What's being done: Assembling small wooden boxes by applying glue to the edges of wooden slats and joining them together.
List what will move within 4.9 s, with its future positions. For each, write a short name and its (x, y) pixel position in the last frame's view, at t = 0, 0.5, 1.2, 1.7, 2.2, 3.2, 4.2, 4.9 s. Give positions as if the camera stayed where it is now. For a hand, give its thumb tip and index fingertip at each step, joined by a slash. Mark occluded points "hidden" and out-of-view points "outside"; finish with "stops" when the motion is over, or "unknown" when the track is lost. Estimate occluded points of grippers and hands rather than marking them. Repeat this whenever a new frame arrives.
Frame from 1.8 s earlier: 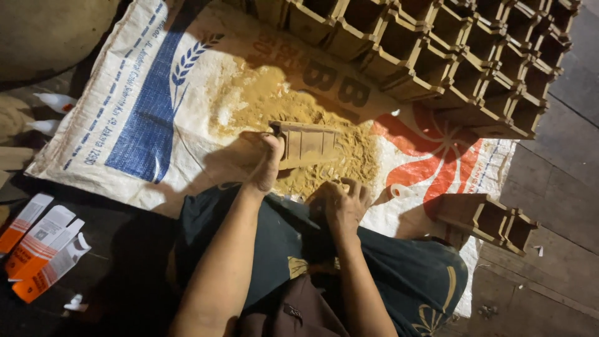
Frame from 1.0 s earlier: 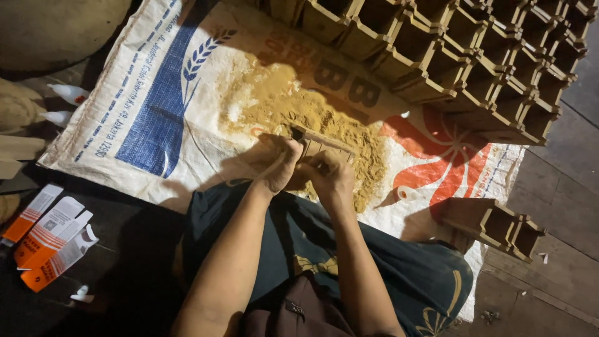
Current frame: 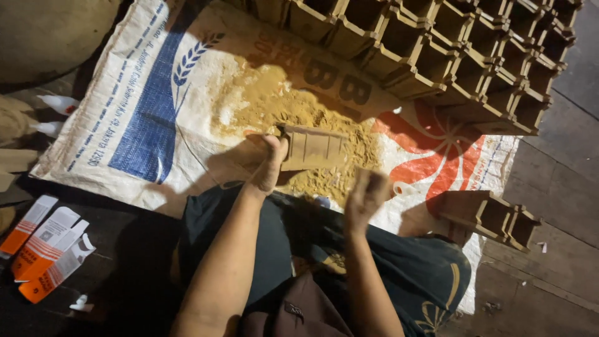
small white glue bottle: (398, 189) (403, 193) (318, 179) (303, 186) (301, 188) (301, 187) (317, 183) (327, 181)
left hand: (278, 139)/(288, 131) (255, 139)/(266, 128) (270, 147)/(248, 135) (252, 135)/(276, 136) (273, 131)/(283, 130) (275, 132)/(287, 128) (270, 133)/(289, 132) (270, 132)/(287, 133)
right hand: (361, 169)/(364, 175) (392, 181)/(417, 186) (314, 184)/(325, 175) (303, 187)/(309, 179) (303, 189)/(306, 181) (302, 188)/(305, 180) (316, 184)/(320, 178) (325, 183)/(329, 177)

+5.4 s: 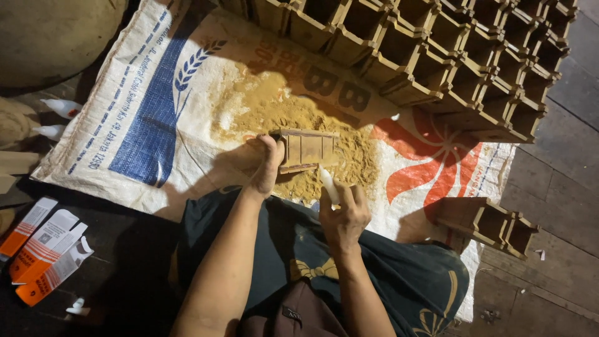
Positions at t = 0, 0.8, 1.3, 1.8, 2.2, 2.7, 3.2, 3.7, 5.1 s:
small wooden box: (307, 150) (306, 151) (305, 151) (302, 149) (262, 124) (303, 158) (328, 196) (357, 191) (313, 187)
small white glue bottle: (329, 185) (339, 185) (344, 185) (372, 186) (415, 195) (410, 200) stops
left hand: (264, 134)/(296, 140) (264, 139)/(280, 135) (261, 140)/(277, 134) (267, 137)/(278, 127) (254, 140)/(248, 123) (248, 154)/(289, 133) (266, 167)/(314, 172) (252, 164)/(246, 149) (310, 205)/(320, 167)
right hand: (329, 188)/(333, 182) (336, 189)/(343, 183) (340, 187)/(347, 182) (363, 188)/(376, 185) (407, 194)/(420, 195) (408, 206)/(437, 198) (339, 212)/(355, 203) (364, 206)/(376, 197) (359, 191)/(365, 185)

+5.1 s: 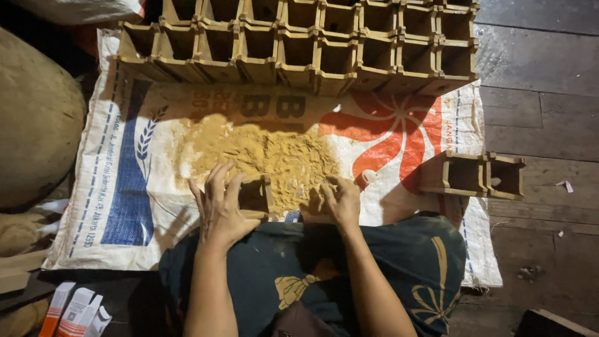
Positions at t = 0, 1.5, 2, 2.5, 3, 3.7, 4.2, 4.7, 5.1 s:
small wooden box: (251, 197) (273, 194) (273, 194) (274, 192) (259, 190) (272, 193) (273, 193) (233, 174) (266, 179)
left hand: (258, 214)/(246, 177) (278, 217)/(264, 166) (278, 217)/(262, 167) (276, 216)/(259, 166) (265, 216)/(231, 162) (267, 209)/(254, 166) (267, 212)/(253, 169) (254, 189)/(202, 164) (276, 190)/(245, 164)
right hand: (318, 186)/(324, 178) (286, 182)/(292, 174) (293, 181)/(295, 169) (293, 175)/(299, 162) (289, 181)/(286, 180) (270, 180)/(273, 178) (278, 166)/(279, 160) (278, 174)/(277, 166) (293, 163)/(294, 163)

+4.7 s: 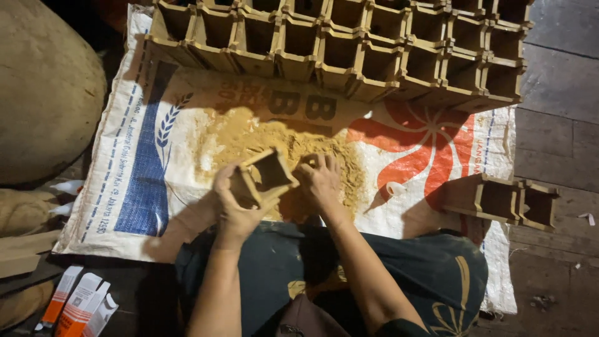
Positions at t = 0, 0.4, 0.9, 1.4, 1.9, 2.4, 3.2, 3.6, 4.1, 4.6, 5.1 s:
small wooden box: (264, 178) (297, 186) (290, 184) (289, 181) (282, 183) (278, 182) (286, 191) (287, 191) (286, 184) (278, 180) (284, 183)
left hand: (282, 195)/(235, 165) (304, 198)/(279, 169) (296, 198)/(279, 171) (288, 199)/(270, 169) (288, 208)/(256, 161) (288, 208)/(252, 156) (278, 208)/(270, 162) (270, 212)/(271, 162) (288, 210)/(263, 158) (285, 205)/(251, 155) (290, 208)/(260, 157)
right hand: (298, 176)/(298, 168) (322, 170)/(323, 171) (297, 183)/(290, 174) (294, 189)/(278, 182) (327, 183)/(325, 178) (312, 201)/(313, 196) (277, 177)/(283, 170) (279, 171)/(291, 157) (331, 170)/(330, 166) (313, 202)/(313, 195) (319, 197)/(320, 194)

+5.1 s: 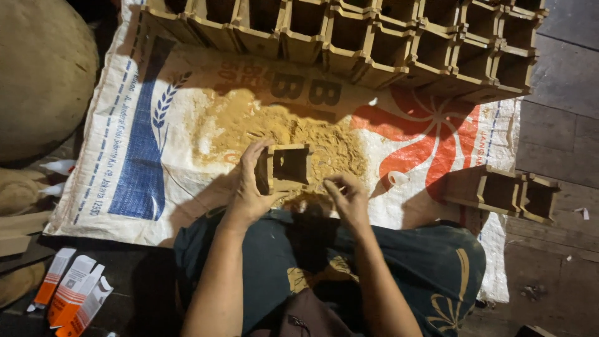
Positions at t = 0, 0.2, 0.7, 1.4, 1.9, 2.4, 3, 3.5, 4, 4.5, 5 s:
left hand: (291, 193)/(262, 140) (291, 194)/(263, 140) (292, 195)/(268, 141) (294, 191)/(262, 143) (294, 190)/(259, 141) (297, 192)/(270, 141) (293, 189)/(279, 143) (289, 188)/(274, 141) (288, 188)/(276, 141) (293, 190)/(273, 143) (296, 193)/(271, 143)
right hand: (320, 183)/(321, 180) (314, 187)/(317, 180) (306, 186)/(316, 178) (320, 200)/(309, 187) (326, 193)/(325, 185) (305, 206)/(307, 200) (294, 190)/(294, 192) (294, 204)/(285, 197) (302, 201)/(287, 195) (319, 198)/(323, 192) (325, 186)/(327, 186)

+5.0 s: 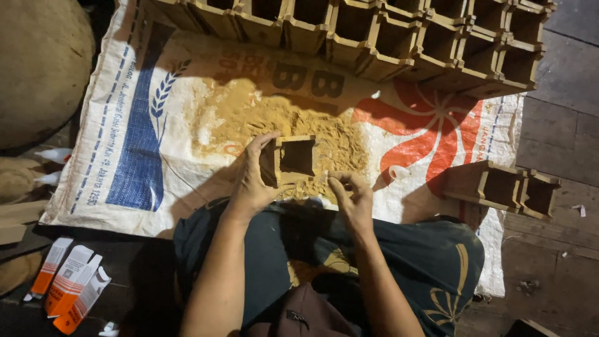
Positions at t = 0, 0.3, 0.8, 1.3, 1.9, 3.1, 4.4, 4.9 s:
small white glue bottle: (398, 172) (398, 172) (398, 172) (398, 172) (393, 166) (332, 191) stops
right hand: (325, 179)/(328, 179) (318, 176)/(319, 175) (322, 188)/(321, 177) (379, 183)/(410, 178) (392, 167)/(394, 169) (334, 195)/(341, 184) (332, 194)/(337, 188) (334, 195)/(339, 189)

